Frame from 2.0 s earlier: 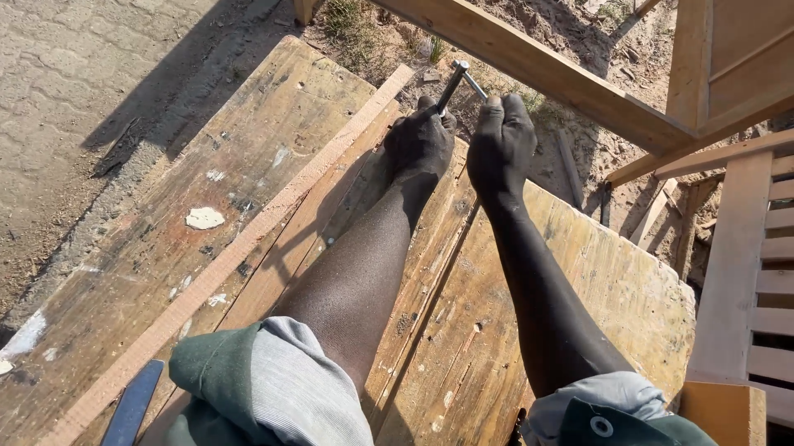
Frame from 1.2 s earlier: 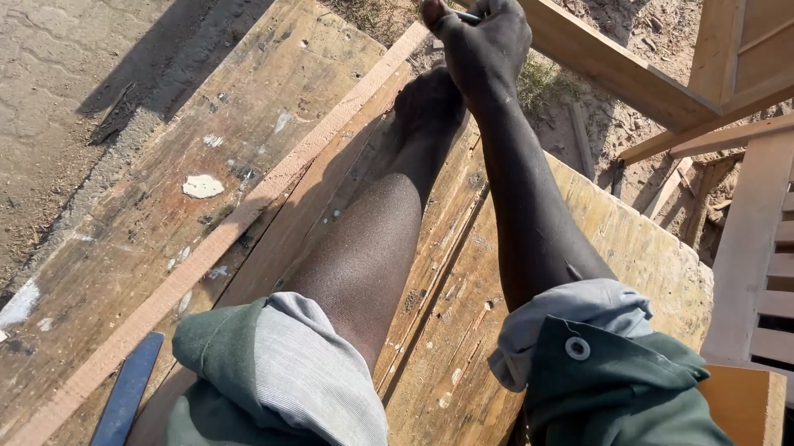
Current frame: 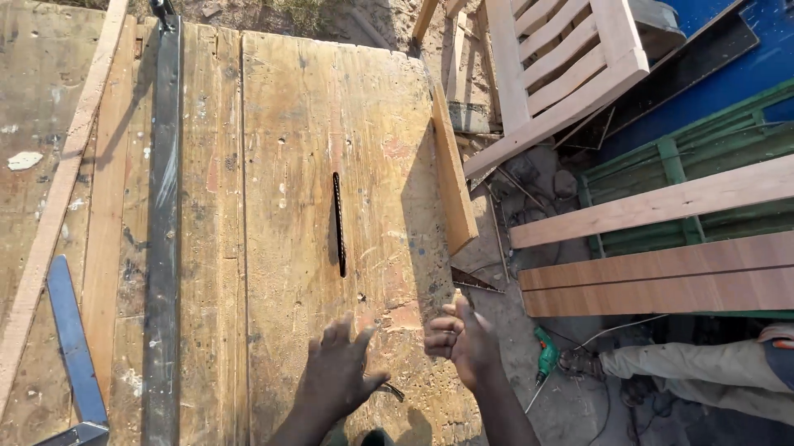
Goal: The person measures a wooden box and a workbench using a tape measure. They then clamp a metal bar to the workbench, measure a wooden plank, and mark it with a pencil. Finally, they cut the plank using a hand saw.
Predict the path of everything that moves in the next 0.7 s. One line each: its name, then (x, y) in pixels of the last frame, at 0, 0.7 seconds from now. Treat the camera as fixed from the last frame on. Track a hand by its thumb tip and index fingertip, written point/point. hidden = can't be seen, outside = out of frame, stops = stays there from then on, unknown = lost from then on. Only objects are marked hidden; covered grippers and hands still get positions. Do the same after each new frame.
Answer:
wide wooden plank: (452, 173) (479, 228)
left hand: (389, 377)/(371, 328) (111, 366)/(60, 356)
right hand: (460, 297)/(456, 313) (506, 255)/(515, 246)

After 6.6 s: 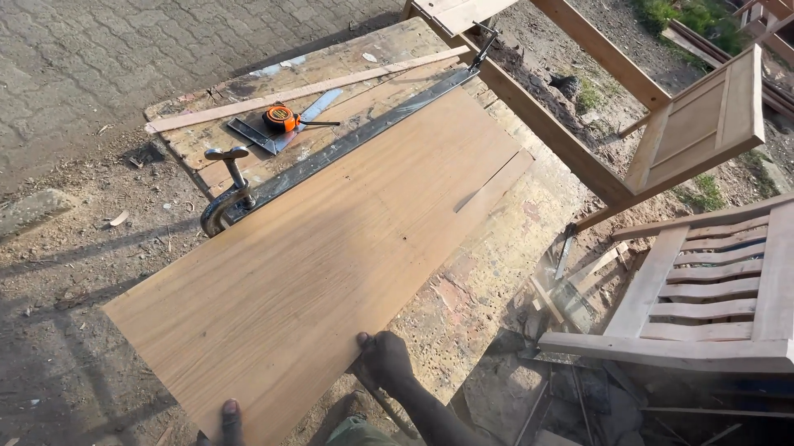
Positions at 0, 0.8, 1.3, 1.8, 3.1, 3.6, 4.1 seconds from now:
wide wooden plank: (325, 254) (421, 195) (412, 196) (427, 189) (494, 125) (513, 97) (532, 81)
left hand: (232, 402)/(225, 418) (347, 292)/(320, 313) (304, 315)/(327, 280) (309, 286)/(337, 268) (428, 207)/(438, 185) (457, 161)/(473, 146) (517, 99)/(514, 100)
right hand: (362, 332)/(367, 362) (436, 266)/(437, 280) (361, 364)/(375, 351) (374, 353)/(384, 356) (470, 242)/(474, 240) (535, 220)/(542, 218) (527, 280)/(534, 280)

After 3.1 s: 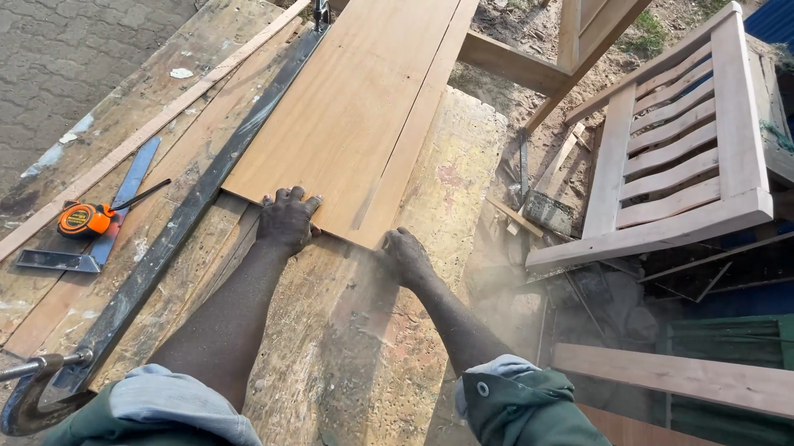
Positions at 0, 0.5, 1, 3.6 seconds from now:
wide wooden plank: (347, 105) (361, 52) (366, 29) outside
left hand: (317, 235)/(318, 203) (333, 159)/(342, 134) (358, 60)/(355, 63) outside
right hand: (379, 257)/(384, 250) (440, 202)/(451, 191) (443, 299)/(456, 285) outside

